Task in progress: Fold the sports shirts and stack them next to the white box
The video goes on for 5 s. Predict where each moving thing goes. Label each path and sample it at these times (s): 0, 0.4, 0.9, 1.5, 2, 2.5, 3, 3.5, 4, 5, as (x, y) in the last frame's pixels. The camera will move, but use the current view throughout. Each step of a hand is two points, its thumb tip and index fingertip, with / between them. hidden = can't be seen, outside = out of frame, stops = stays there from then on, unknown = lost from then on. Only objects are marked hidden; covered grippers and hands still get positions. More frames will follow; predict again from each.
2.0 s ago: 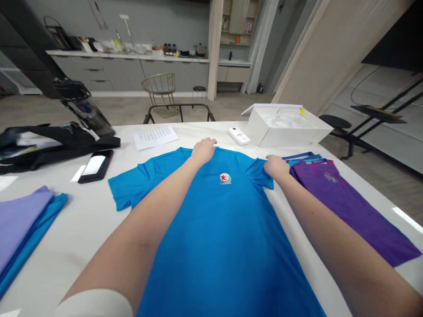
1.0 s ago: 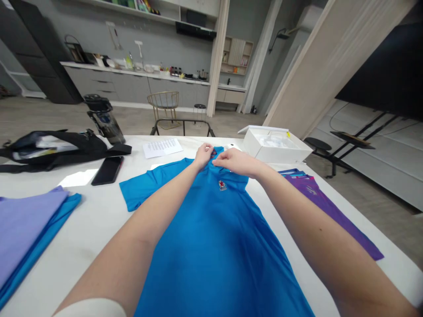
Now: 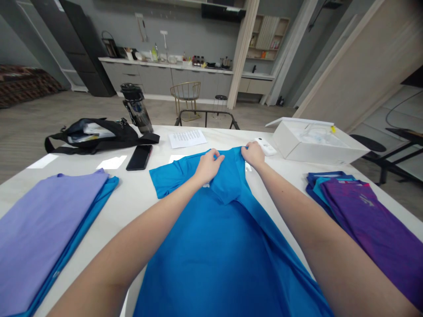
bright blue sports T-shirt: (213, 227) (208, 220) (211, 233) (216, 240) (229, 261) (222, 291) (218, 312) outside (217, 301) (207, 228)
left hand: (223, 156)/(220, 159) (208, 165)/(200, 167) (217, 189)/(219, 179) (274, 257)/(273, 248) (307, 285)/(306, 280) outside outside outside outside (207, 167)/(202, 163)
right hand: (244, 147)/(245, 148) (242, 154)/(242, 152) (236, 193)/(235, 194) (298, 275)/(295, 269) outside outside outside outside outside (238, 157)/(238, 153)

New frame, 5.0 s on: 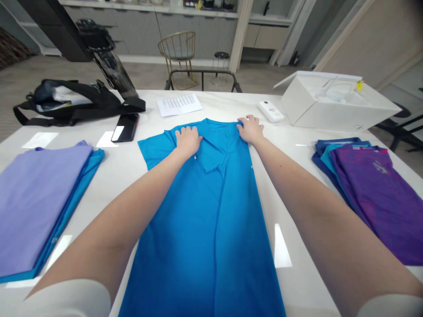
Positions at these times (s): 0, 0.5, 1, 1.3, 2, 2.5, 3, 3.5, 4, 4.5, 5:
bright blue sports T-shirt: (204, 198) (204, 193) (203, 194) (203, 192) (201, 192) (196, 194) (207, 199) (209, 195) (219, 189) (220, 193) (218, 213)
left hand: (201, 137)/(196, 133) (201, 140)/(195, 141) (190, 124)/(188, 120) (222, 157)/(221, 144) (150, 137)/(151, 137) (154, 124)/(148, 132) (200, 129)/(207, 127) (201, 124)/(201, 126) (208, 117)/(208, 115) (214, 134)/(215, 130) (218, 189)/(212, 185)
right hand: (238, 125)/(238, 121) (241, 125)/(240, 125) (240, 121)/(240, 121) (222, 130)/(223, 126) (180, 127)/(178, 126) (185, 118)/(183, 118) (221, 144)/(229, 153) (222, 156)/(225, 159) (245, 130)/(247, 131) (234, 137)/(234, 134) (228, 171)/(222, 169)

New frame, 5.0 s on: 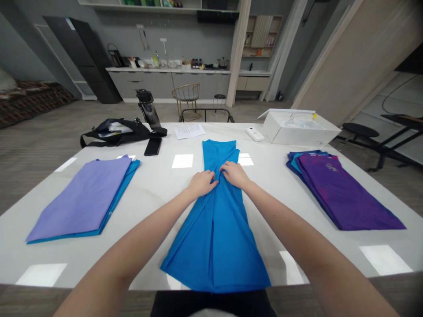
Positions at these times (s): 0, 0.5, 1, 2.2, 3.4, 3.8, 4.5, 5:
bright blue sports T-shirt: (218, 201) (220, 204) (221, 206) (224, 220) (227, 216) (226, 214) (228, 217) (226, 198)
left hand: (217, 182)/(213, 181) (206, 204)/(202, 201) (195, 220)/(195, 214) (216, 295)/(219, 280) (201, 279)/(216, 277) (200, 282)/(208, 281) (208, 269)/(213, 268) (215, 226)/(215, 219)
right hand: (224, 171)/(220, 171) (215, 193)/(210, 191) (214, 195)/(212, 194) (239, 269)/(227, 259) (251, 241)/(252, 235) (257, 248)/(263, 251) (270, 270)/(262, 268) (246, 223)/(258, 228)

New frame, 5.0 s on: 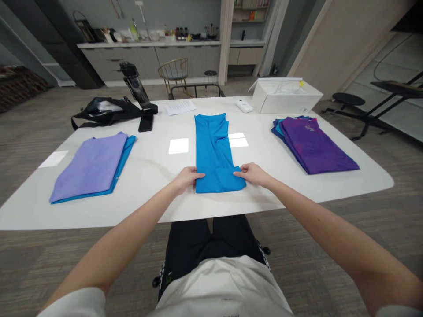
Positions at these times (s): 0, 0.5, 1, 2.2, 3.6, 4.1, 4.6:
bright blue sports T-shirt: (215, 156) (215, 148) (215, 137) (212, 131) (213, 136) stops
left hand: (207, 176)/(207, 173) (206, 150)/(208, 149) (203, 122)/(206, 121) (200, 130)/(195, 124) (203, 154)/(204, 152) stops
right hand: (233, 174)/(243, 178) (231, 150)/(234, 152) (230, 124)/(230, 128) (224, 129)/(227, 131) (227, 153)/(232, 154) (226, 152)/(233, 156) (228, 146)/(234, 149)

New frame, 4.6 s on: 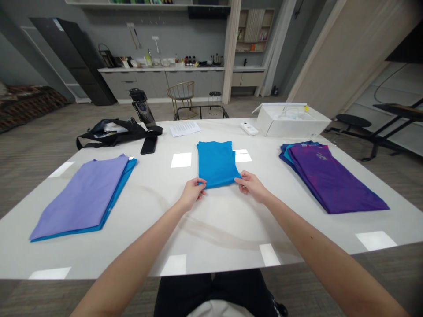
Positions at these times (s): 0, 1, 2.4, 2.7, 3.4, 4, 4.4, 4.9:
bright blue sports T-shirt: (217, 164) (218, 166) (220, 178) stops
left hand: (207, 184)/(206, 183) (206, 185)/(205, 183) (242, 198)/(241, 203) (245, 189)/(240, 194) (220, 157)/(222, 152) (221, 169)/(223, 162) (218, 179)/(213, 168) (217, 207)/(213, 191)
right hand: (234, 179)/(241, 180) (235, 182)/(234, 176) (232, 146)/(233, 149) (233, 149)/(234, 147) (221, 154)/(221, 149) (222, 164)/(220, 157) (231, 177)/(234, 168) (226, 201)/(227, 187)

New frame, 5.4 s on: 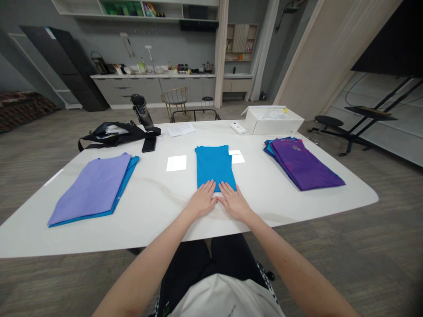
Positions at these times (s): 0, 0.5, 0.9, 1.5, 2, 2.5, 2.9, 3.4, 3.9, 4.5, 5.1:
bright blue sports T-shirt: (214, 167) (214, 167) (215, 168) (218, 191) (220, 195) (219, 196) (219, 193) (230, 156) (320, 155) (336, 178) (296, 167)
left hand: (217, 197)/(216, 184) (196, 199)/(201, 192) (197, 191)/(198, 192) (205, 201)/(205, 199) (197, 161)/(195, 164) (200, 164)/(195, 164) (200, 163)/(198, 162) (212, 128)/(212, 129) (320, 115)/(315, 114) (326, 152)/(325, 153) (278, 142)/(275, 143)
right hand: (218, 198)/(218, 185) (239, 196)/(237, 190) (238, 189)/(237, 190) (240, 203)/(240, 206) (228, 162)/(230, 164) (224, 160)/(229, 157) (225, 160)/(228, 160) (260, 133)/(263, 137) outside (391, 149)/(384, 150) (300, 142)/(301, 143)

